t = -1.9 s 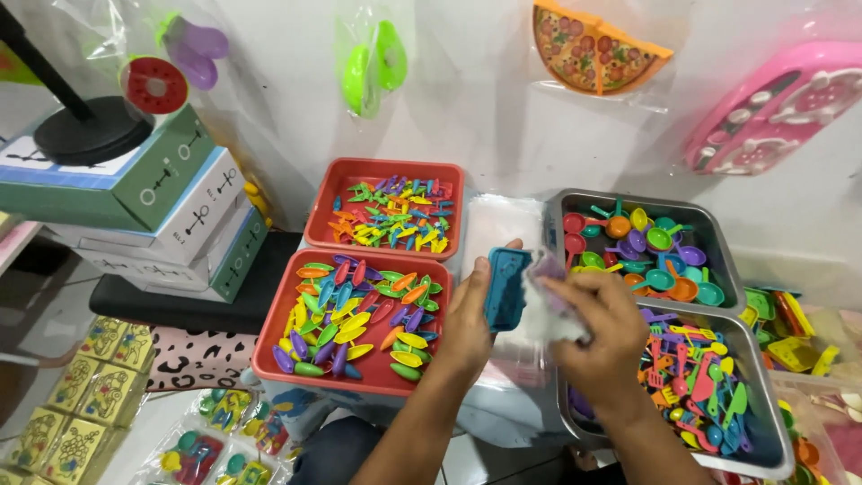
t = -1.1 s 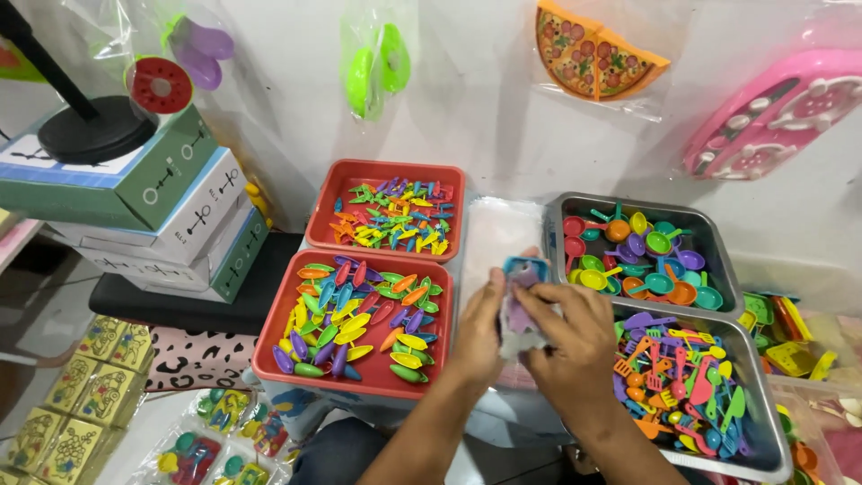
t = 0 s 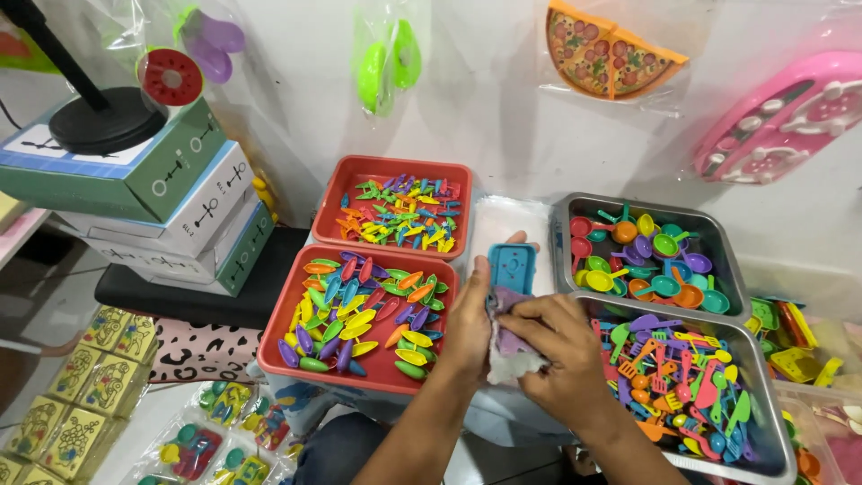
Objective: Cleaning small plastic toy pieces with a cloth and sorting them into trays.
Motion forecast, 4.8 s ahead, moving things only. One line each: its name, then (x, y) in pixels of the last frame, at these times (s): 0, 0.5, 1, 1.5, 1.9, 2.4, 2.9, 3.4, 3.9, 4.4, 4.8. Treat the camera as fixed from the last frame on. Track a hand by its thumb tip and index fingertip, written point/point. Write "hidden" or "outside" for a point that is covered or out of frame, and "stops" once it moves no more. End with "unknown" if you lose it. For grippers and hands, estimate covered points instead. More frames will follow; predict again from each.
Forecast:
blue toy stove: (510, 273) (509, 279) (500, 283) (508, 286) (508, 286) (503, 283) (503, 283) (493, 278) (503, 283) (530, 277) (518, 278)
purple and white cloth: (513, 335) (516, 346) (538, 319) (552, 329) (565, 312) (526, 323) (530, 320) (541, 341) (535, 322) (537, 323) (520, 333)
left hand: (478, 261)/(519, 238) (481, 263)/(519, 245) (471, 258)/(512, 240) (476, 260)/(518, 232) (487, 263)/(515, 244) (479, 258)/(513, 247) (477, 256)/(510, 246) (460, 253)/(502, 231) (476, 263)/(515, 240) (495, 273)/(534, 273) (489, 271)/(525, 276)
right hand: (518, 359)/(501, 315) (525, 357)/(504, 326) (528, 339)/(517, 301) (546, 319)/(531, 295) (570, 293)/(568, 285) (535, 327)/(516, 298) (518, 323)/(514, 305) (528, 331)/(520, 304) (520, 332)/(527, 295) (522, 322)/(520, 298) (514, 327)/(511, 301)

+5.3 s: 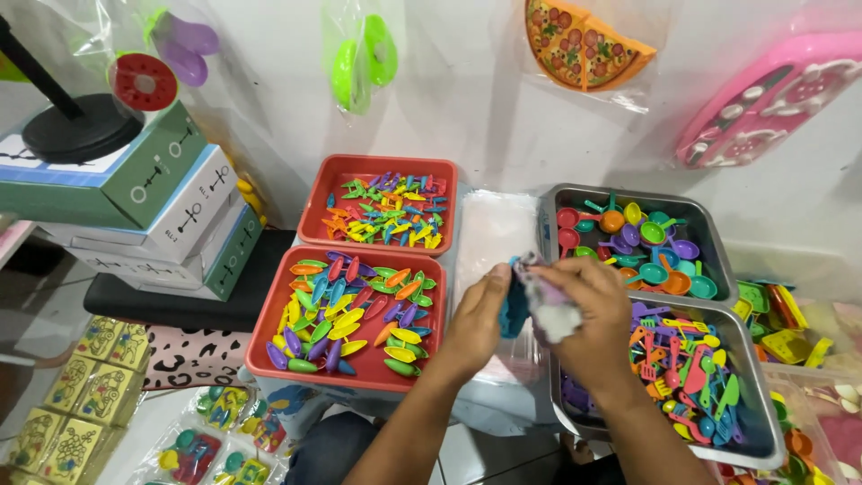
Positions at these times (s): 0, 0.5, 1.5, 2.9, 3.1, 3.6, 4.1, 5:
blue toy stove: (513, 302) (499, 296) (494, 287) (490, 278) (505, 270) (516, 263) (532, 297) (474, 265)
purple and white cloth: (548, 300) (529, 308) (519, 314) (543, 302) (516, 323) (556, 295) (592, 290) (498, 315)
left hand: (496, 276)/(522, 287) (489, 265)/(503, 271) (480, 261)/(494, 299) (466, 259)/(497, 232) (479, 265)/(514, 240) (513, 275)/(514, 235) (536, 315)/(527, 271) (445, 252)/(482, 234)
right hand: (531, 292)/(531, 270) (518, 306)/(515, 281) (527, 328)/(509, 298) (550, 294)/(559, 270) (510, 323)/(501, 292) (566, 279)/(565, 261) (564, 274)/(564, 260) (485, 344)/(480, 290)

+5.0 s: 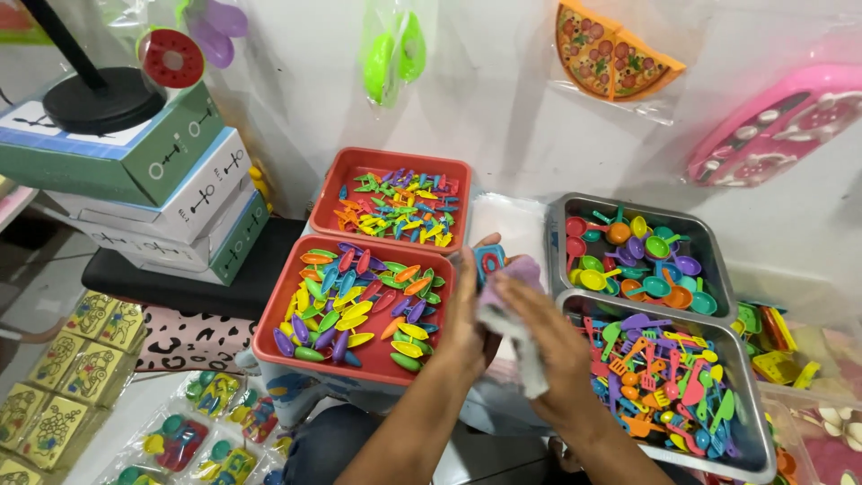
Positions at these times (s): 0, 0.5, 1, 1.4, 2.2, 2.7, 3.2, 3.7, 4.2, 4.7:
blue toy stove: (489, 267) (502, 278) (516, 290) (494, 279) (487, 269) (483, 263) (459, 266) (482, 269) (505, 282) (518, 266)
purple and white cloth: (515, 317) (564, 304) (574, 316) (551, 319) (521, 282) (511, 286) (492, 313) (515, 296) (541, 290) (537, 290)
left hand: (462, 252)/(497, 237) (495, 253)/(498, 244) (554, 315)/(538, 269) (532, 290)/(517, 255) (469, 262)/(516, 262) (459, 258)/(510, 253) (412, 243)/(466, 211) (437, 246)/(496, 217) (474, 260)/(523, 221) (502, 261)/(543, 242)
right hand: (499, 345)/(498, 291) (578, 282)/(584, 285) (560, 308)/(580, 294) (562, 300)/(557, 283) (506, 328)/(501, 275) (505, 330)/(492, 285) (484, 350)/(475, 313) (508, 328)/(501, 289) (527, 313)/(530, 275) (522, 320)/(524, 284)

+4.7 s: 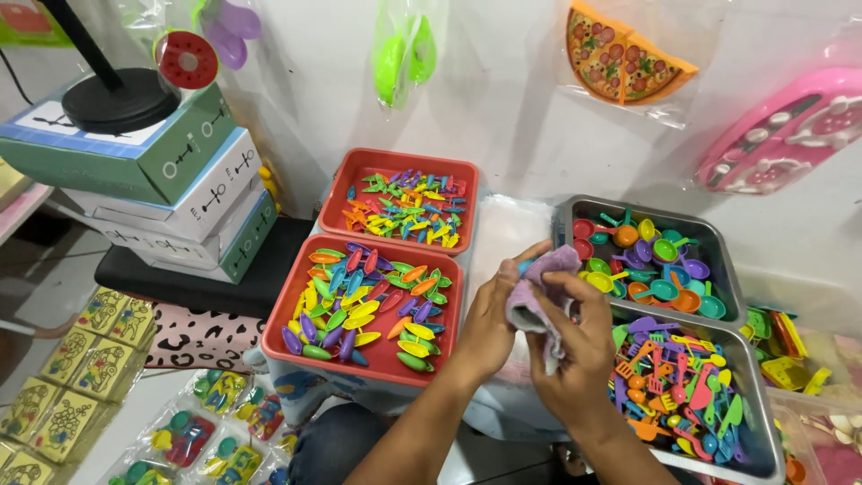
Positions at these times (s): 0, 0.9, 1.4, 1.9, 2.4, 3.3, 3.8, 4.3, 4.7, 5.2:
blue toy stove: (524, 268) (511, 294) (478, 268) (467, 259) (522, 319) (495, 270) (469, 268) (489, 280) (516, 281) (501, 290)
purple and white cloth: (543, 292) (552, 288) (506, 295) (484, 313) (548, 289) (521, 290) (502, 297) (598, 305) (646, 293) (584, 343)
left hand: (507, 263)/(549, 245) (483, 259)/(531, 238) (441, 244)/(492, 221) (413, 248)/(482, 217) (517, 274)/(536, 293) (450, 265)/(517, 239) (435, 265)/(503, 241) (512, 259)/(506, 233) (519, 288)/(524, 250) (556, 333)/(551, 334)
right hand: (528, 322)/(529, 286) (537, 311)/(538, 269) (505, 335)/(498, 280) (483, 354)/(471, 304) (537, 320)/(533, 264) (511, 334)/(506, 278) (499, 352)/(485, 283) (625, 293)/(615, 279) (657, 285)/(660, 274) (623, 323)/(630, 300)

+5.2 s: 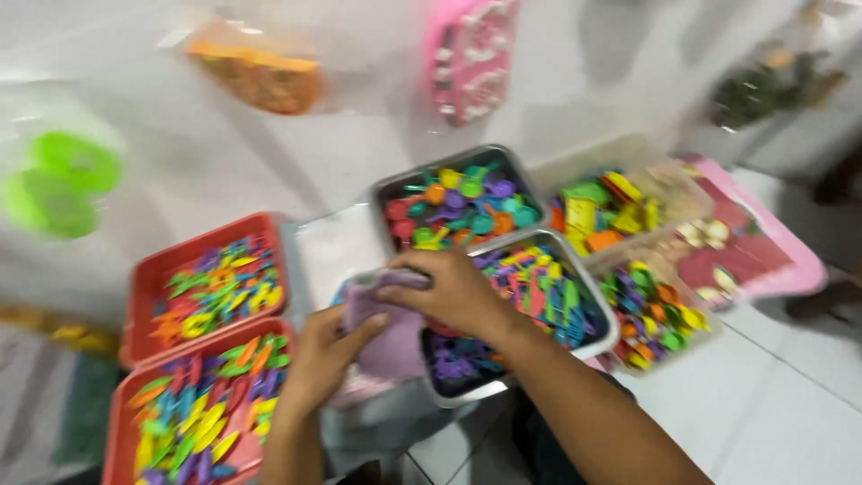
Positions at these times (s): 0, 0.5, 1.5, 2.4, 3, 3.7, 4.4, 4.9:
purple and white cloth: (387, 323) (311, 281) (321, 289) (327, 266) (332, 280) (349, 278) (320, 288) (337, 304)
small green toy cup: hidden hidden (633, 243) (350, 287) (372, 274) (367, 276) (363, 279) (354, 290)
left hand: (373, 324)/(375, 324) (291, 291)/(295, 268) (310, 304)/(317, 304) (317, 288)/(347, 311) (358, 303)/(335, 279) (348, 303)/(340, 289) (319, 303)/(339, 297) (340, 300)/(347, 309)
right hand: (386, 297)/(389, 271) (685, 250)/(674, 255) (631, 267)/(638, 259) (348, 304)/(342, 266) (374, 282)/(369, 284) (379, 296)/(371, 272) (364, 301)/(351, 259) (355, 316)/(350, 276)

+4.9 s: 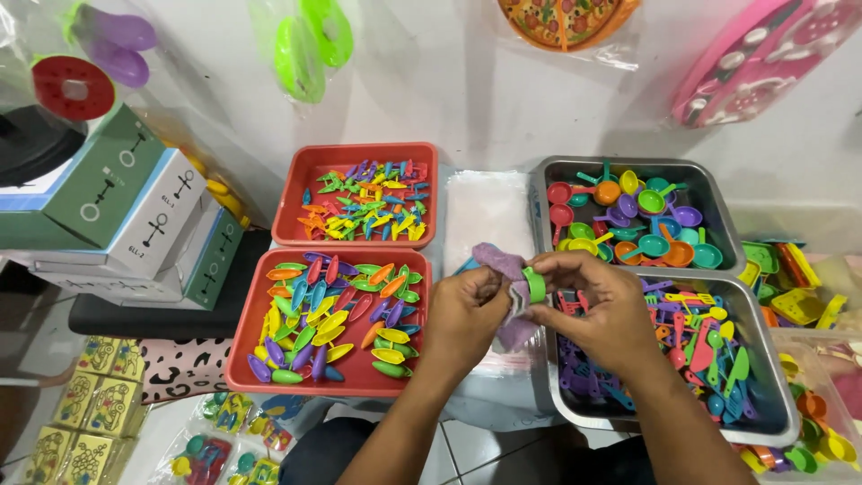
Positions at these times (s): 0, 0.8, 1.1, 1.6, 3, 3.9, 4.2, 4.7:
purple and white cloth: (508, 290) (499, 269) (511, 266) (503, 253) (527, 284) (507, 279) (512, 290) (512, 282)
small green toy cup: (533, 284) (534, 273) (531, 279) (527, 276) (539, 290) (526, 298) (522, 304) (548, 288)
left hand: (511, 287)/(517, 300) (513, 276)/(505, 286) (510, 282)/(513, 285) (515, 283)/(506, 283) (515, 281)/(517, 270) (514, 294)/(509, 284) (518, 299)/(513, 278) (494, 282)/(495, 259)
right hand: (524, 311)/(535, 268) (532, 300)/(532, 254) (532, 289)/(523, 282) (534, 288)/(524, 272) (542, 282)/(541, 288) (531, 319)/(528, 273) (529, 323)/(523, 278) (557, 310)/(558, 267)

